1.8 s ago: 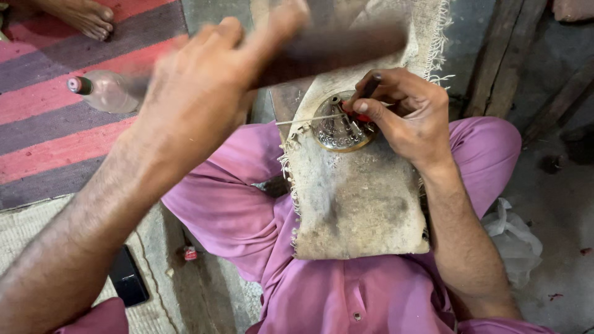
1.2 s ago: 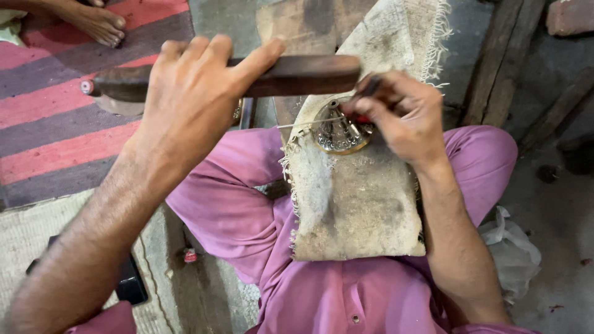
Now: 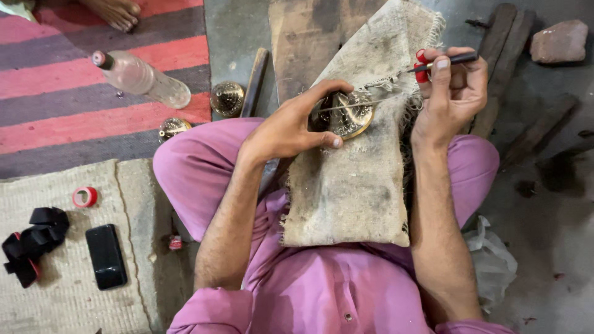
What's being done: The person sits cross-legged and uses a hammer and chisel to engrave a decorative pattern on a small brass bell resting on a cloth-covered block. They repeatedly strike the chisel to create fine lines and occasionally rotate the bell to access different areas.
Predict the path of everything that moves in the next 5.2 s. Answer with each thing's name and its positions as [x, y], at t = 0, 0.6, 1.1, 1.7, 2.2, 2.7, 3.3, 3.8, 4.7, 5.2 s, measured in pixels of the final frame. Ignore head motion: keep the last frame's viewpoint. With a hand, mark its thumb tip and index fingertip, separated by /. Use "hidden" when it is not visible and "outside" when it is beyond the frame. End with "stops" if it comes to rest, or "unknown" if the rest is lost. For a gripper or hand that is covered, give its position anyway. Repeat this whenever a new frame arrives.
dark wooden striking stick: hidden [250, 183] [217, 118] [202, 105] [224, 94] [198, 92] [228, 83] [201, 86] [238, 79] [224, 75]
small dark metal chisel: [441, 62] [331, 95] [329, 103] [331, 104] [332, 105] [334, 104] [336, 103] [337, 102] [341, 101] hidden
left hand: [341, 150]/[351, 85] [263, 203]/[256, 172] [232, 140]/[216, 89] [219, 95]/[245, 67] [219, 97]/[243, 54] [216, 79]/[244, 54] [220, 83]/[250, 36] [216, 74]/[250, 43] [232, 81]/[269, 28] [233, 67]/[275, 28]
right hand: [444, 52]/[453, 47] [324, 101]/[326, 81] [322, 108]/[325, 95] [326, 108]/[329, 101] [325, 108]/[328, 102] [322, 110]/[327, 101] [327, 107]/[333, 94] [334, 102]/[334, 91] [335, 104]/[338, 91] [336, 105]/[338, 87]

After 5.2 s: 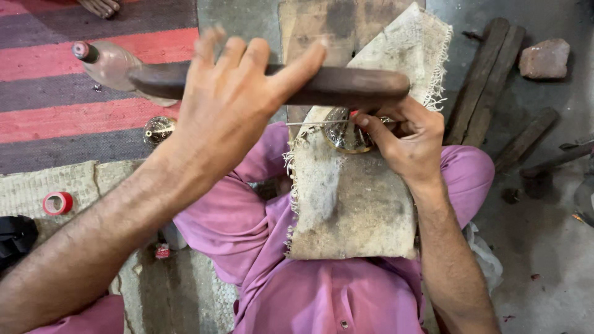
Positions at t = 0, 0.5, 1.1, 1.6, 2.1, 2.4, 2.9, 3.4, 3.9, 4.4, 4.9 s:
dark wooden striking stick: [269, 83] [292, 80] [287, 75] [316, 62] [319, 85] [294, 149] [339, 215] [339, 215] [339, 215] [339, 215] [265, 211]
small dark metal chisel: hidden hidden [371, 110] [374, 108] [377, 106] [463, 93] [462, 100] [470, 105] [479, 109] [489, 114] [379, 116]
engraved conical brass bell: [350, 131] [350, 131] [350, 131] [350, 131] [350, 131] [350, 131] [350, 131] [360, 123] [360, 126] [355, 124] [355, 124]
left hand: [267, 71]/[323, 35] [272, 70]/[325, 42] [265, 68]/[322, 31] [273, 65]/[335, 31] [275, 75]/[324, 26] [272, 166]/[271, 117] [311, 173]/[294, 122] [381, 155]/[364, 89] [382, 129]/[381, 101] [321, 131]/[318, 102] [278, 221]/[268, 192]
right hand: [363, 117]/[368, 99] [366, 117]/[368, 104] [369, 115]/[373, 95] [370, 115]/[373, 98] [378, 112]/[378, 99] [464, 88]/[467, 81] [462, 81]/[468, 77] [419, 104]/[399, 101] [415, 100]/[419, 95] [490, 93]/[498, 90] [380, 120]/[383, 101]

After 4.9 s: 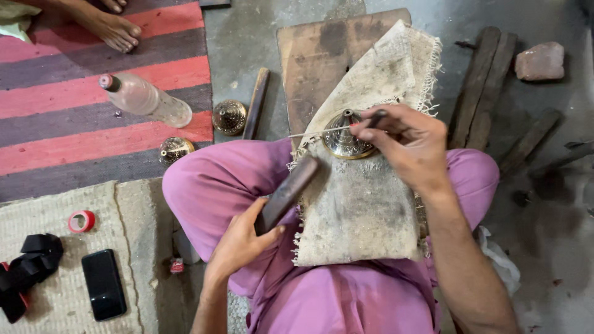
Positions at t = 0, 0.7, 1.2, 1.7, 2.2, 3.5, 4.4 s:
dark wooden striking stick: [267, 215] [250, 149] [240, 118] [238, 115] [256, 106] [275, 98] [213, 83]
small dark metal chisel: [369, 123] [359, 117] [359, 117] [359, 117] [359, 114] [366, 110] [389, 106]
left hand: [282, 229]/[272, 202] [300, 159]/[285, 145] [263, 125]/[264, 82] [252, 109]/[286, 67] [269, 120]/[287, 61] [264, 116]/[285, 55] [263, 123]/[228, 75]
right hand: [370, 126]/[372, 110] [352, 123]/[355, 107] [353, 122]/[356, 106] [353, 121]/[355, 108] [352, 120]/[355, 107] [361, 118]/[361, 101] [385, 109]/[385, 94]

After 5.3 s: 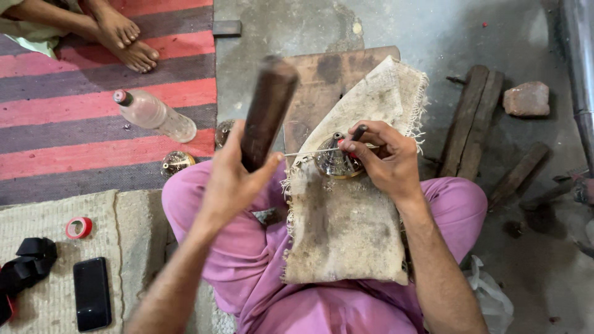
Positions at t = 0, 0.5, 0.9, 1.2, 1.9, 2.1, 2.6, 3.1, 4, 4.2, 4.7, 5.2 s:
dark wooden striking stick: [255, 144] [265, 118] [262, 120] [276, 116] [280, 112] [279, 113] [282, 110] [294, 99] [284, 112] [293, 101] [294, 104] [273, 105]
left hand: [278, 158]/[263, 133] [260, 125]/[287, 81] [259, 118]/[294, 86] [262, 116]/[294, 83] [272, 117]/[298, 75] [268, 114]/[298, 74] [267, 123]/[294, 74] [272, 104]/[313, 66] [275, 130]/[291, 87] [282, 121]/[302, 69] [277, 114]/[309, 76] [275, 104]/[311, 76]

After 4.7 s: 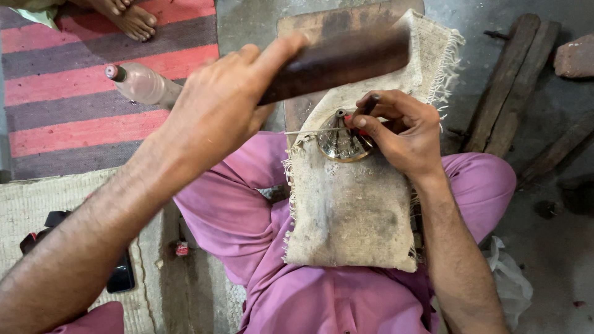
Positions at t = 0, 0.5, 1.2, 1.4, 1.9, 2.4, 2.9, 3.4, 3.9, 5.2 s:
dark wooden striking stick: [283, 77] [259, 79] [278, 67] [274, 63] [285, 54] [278, 67] [279, 71] [289, 70] [273, 63] [283, 55]
small dark metal chisel: [365, 111] [363, 113] [364, 111] [365, 110] [368, 103] [365, 105] [372, 100] [370, 104] [370, 104] [375, 97]
left hand: [265, 89]/[299, 41] [262, 77]/[302, 41] [264, 71]/[305, 29] [260, 67]/[300, 29] [274, 77]/[305, 17] [268, 77]/[303, 23] [277, 91]/[289, 36] [273, 81]/[312, 27] [271, 70]/[310, 29] [268, 70]/[305, 21]
right hand: [359, 120]/[361, 101] [362, 120]/[362, 99] [361, 118]/[361, 101] [362, 117]/[360, 100] [364, 111]/[365, 97] [362, 112]/[361, 99] [366, 109]/[365, 95] [366, 112]/[366, 98] [366, 113]/[365, 97] [371, 104]/[370, 89]

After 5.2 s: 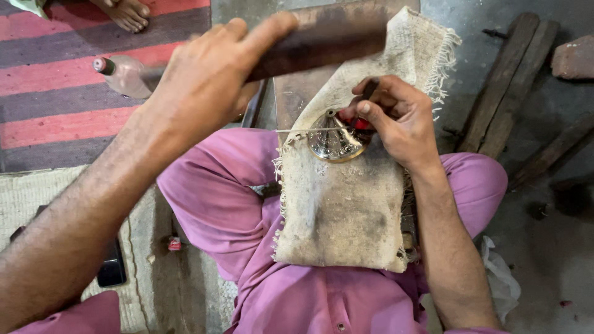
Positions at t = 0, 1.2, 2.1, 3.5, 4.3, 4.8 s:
dark wooden striking stick: [265, 56] [239, 128] hidden [255, 216] [247, 172] [240, 142]
small dark metal chisel: [363, 99] [427, 78] [400, 120] [401, 91] [327, 107] [323, 116]
left hand: [252, 70]/[288, 21] [247, 152]/[246, 102] [311, 170]/[312, 159] [262, 190]/[255, 166] [269, 184]/[246, 158] [247, 160]/[233, 111]
right hand: [358, 106]/[357, 90] [422, 80]/[423, 73] [387, 125]/[379, 113] [399, 96]/[392, 83] [328, 114]/[318, 97] [324, 118]/[315, 104]

